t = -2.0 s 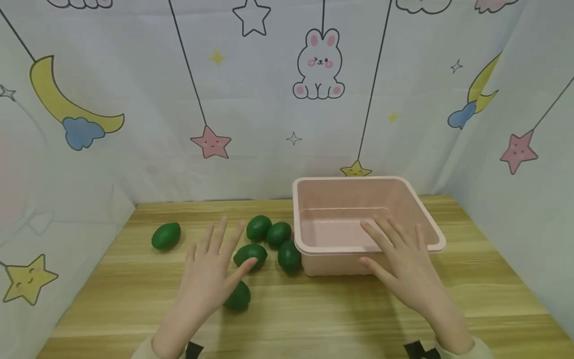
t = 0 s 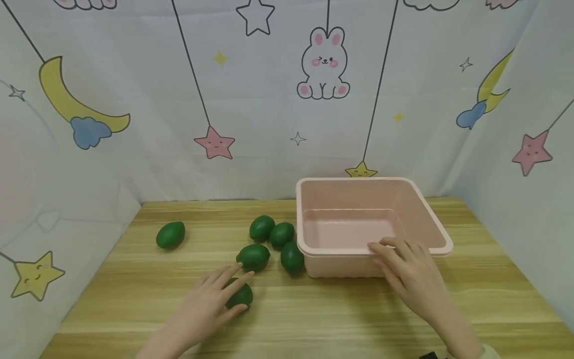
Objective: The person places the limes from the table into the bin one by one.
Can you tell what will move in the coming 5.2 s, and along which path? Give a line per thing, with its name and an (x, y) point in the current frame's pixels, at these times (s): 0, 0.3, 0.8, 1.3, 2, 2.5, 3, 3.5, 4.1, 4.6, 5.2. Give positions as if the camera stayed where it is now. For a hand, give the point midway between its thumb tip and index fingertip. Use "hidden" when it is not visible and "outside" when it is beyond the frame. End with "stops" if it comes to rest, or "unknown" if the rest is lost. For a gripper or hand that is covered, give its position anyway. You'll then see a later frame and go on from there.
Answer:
green lime: (239, 295) (239, 295) (239, 295) (239, 296) (239, 296) (239, 297) (245, 295) (252, 290) (258, 279) (261, 269) (266, 259)
left hand: (246, 287) (245, 291) (242, 294) (240, 294) (239, 293) (240, 295) (246, 295) (254, 287) (260, 278) (263, 268) (268, 259)
right hand: (365, 251) (375, 247) (379, 250) stops

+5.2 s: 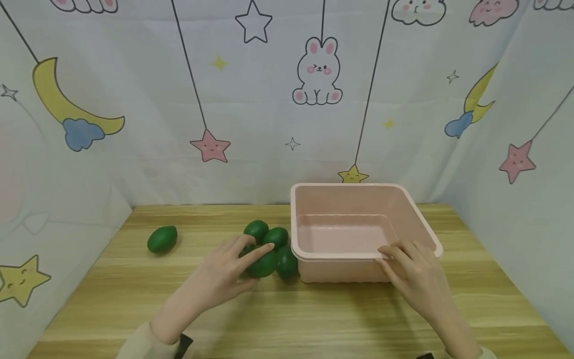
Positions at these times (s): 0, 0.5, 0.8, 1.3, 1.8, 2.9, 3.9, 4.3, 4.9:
green lime: (260, 261) (262, 253) (265, 243) (272, 232) (283, 219) (310, 197) (333, 190) (342, 190) (349, 195)
left hand: (262, 261) (264, 252) (265, 243) (274, 230) (285, 218) (311, 197) (335, 190) (342, 191) (348, 196)

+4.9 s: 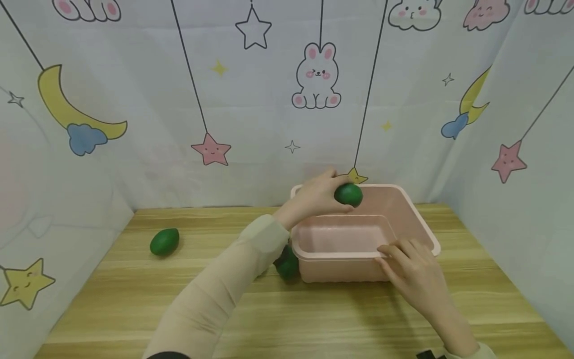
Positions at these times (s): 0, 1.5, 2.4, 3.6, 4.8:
green lime: (348, 195) (350, 217) (368, 248) hidden hidden
left hand: (347, 197) (353, 206) (348, 203) (322, 199) (284, 211)

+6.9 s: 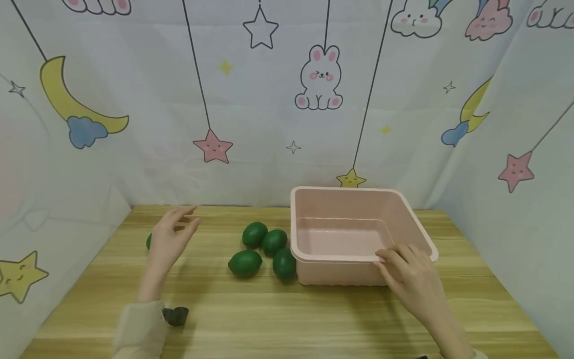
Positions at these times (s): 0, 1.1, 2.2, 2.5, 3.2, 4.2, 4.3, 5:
green lime: (150, 241) (150, 241) (162, 237) (162, 236) (161, 236) (162, 236) (163, 235) (172, 229)
left hand: (195, 213) (157, 220) (162, 231) (160, 232) (160, 232) (162, 231) (163, 231) (173, 223)

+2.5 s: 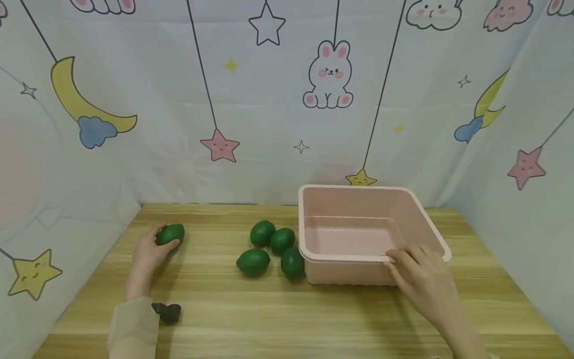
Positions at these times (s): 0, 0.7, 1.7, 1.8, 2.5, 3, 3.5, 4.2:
green lime: (170, 235) (170, 236) (171, 235) (172, 234) (180, 228) (196, 220) (207, 218) (218, 214)
left hand: (169, 231) (169, 230) (171, 229) (171, 229) (181, 222) (195, 215) (205, 213) (218, 211)

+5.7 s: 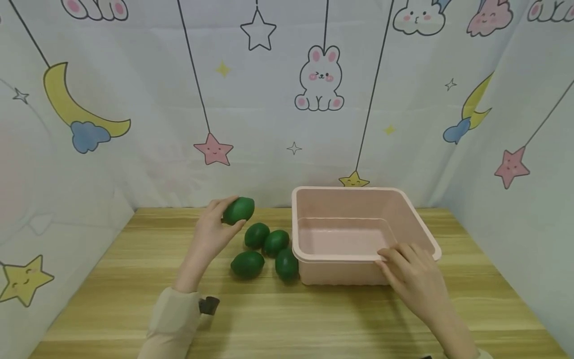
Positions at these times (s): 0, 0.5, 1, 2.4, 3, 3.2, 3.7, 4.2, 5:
green lime: (239, 210) (250, 208) (258, 206) (297, 203) (310, 203) (314, 204) (328, 208) (339, 211) (348, 219)
left hand: (237, 208) (249, 206) (258, 204) (296, 203) (309, 203) (313, 204) (326, 208) (338, 211) (345, 219)

